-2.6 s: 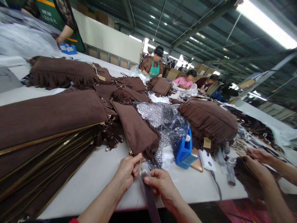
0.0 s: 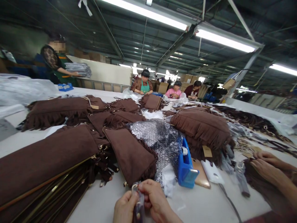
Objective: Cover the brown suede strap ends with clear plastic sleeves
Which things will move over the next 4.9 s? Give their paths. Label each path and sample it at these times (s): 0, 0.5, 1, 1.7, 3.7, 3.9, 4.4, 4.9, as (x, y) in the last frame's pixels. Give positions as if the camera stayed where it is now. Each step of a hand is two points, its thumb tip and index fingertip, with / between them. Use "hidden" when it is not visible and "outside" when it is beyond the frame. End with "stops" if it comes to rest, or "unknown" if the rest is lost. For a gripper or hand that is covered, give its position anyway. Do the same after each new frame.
brown strap with metal clasp in clear plastic sleeve: (138, 204) (140, 208) (142, 209) (141, 205) hidden (140, 214) (138, 213) (135, 206)
left hand: (140, 189)/(140, 197) (139, 185)/(140, 191) (137, 188)/(138, 191) (141, 188)/(140, 194) unknown
right hand: (142, 189)/(142, 188) (140, 189)/(140, 190) (141, 192)/(139, 192) (141, 189)/(138, 189) (193, 190)/(192, 196) (171, 205)/(172, 213) (137, 190)/(139, 193) (138, 190)/(139, 193)

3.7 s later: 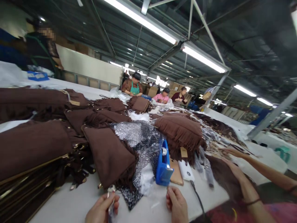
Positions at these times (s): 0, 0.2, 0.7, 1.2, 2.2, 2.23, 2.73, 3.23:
brown strap with metal clasp in clear plastic sleeve: hidden (114, 213) (111, 212) (110, 206) (106, 222) (106, 222) outside outside
right hand: (167, 185)/(167, 191) (145, 199)/(146, 207) (113, 189)/(115, 192) (114, 189)/(116, 192) (124, 186)/(119, 186) (124, 187)/(119, 187) (116, 194)/(116, 190) (110, 192)/(113, 196)

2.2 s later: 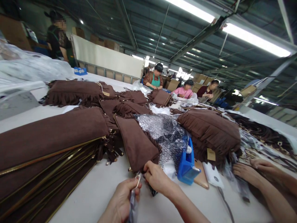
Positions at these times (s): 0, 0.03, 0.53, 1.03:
brown strap with metal clasp in clear plastic sleeve: (134, 199) (133, 200) (134, 202) (138, 206)
right hand: (148, 174)/(143, 172) (148, 175)/(143, 173) (141, 179)/(141, 175) (137, 176)/(139, 180)

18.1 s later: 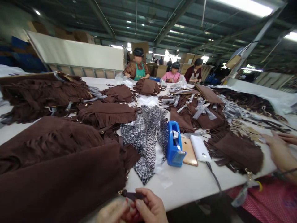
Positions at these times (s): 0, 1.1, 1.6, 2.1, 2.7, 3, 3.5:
narrow brown suede strap with gold fitting: (133, 196) (138, 189) (135, 204) (139, 203) (139, 199) stops
left hand: (125, 198)/(128, 209) (134, 193)/(137, 186) (137, 208)/(137, 198) (136, 202)/(134, 206) (135, 198)/(133, 204) stops

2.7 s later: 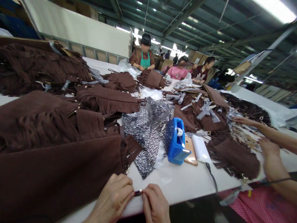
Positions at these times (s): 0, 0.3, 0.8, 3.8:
right hand: (146, 194)/(140, 194) (147, 193)/(142, 198) (142, 195)/(141, 201) (161, 159)/(161, 148)

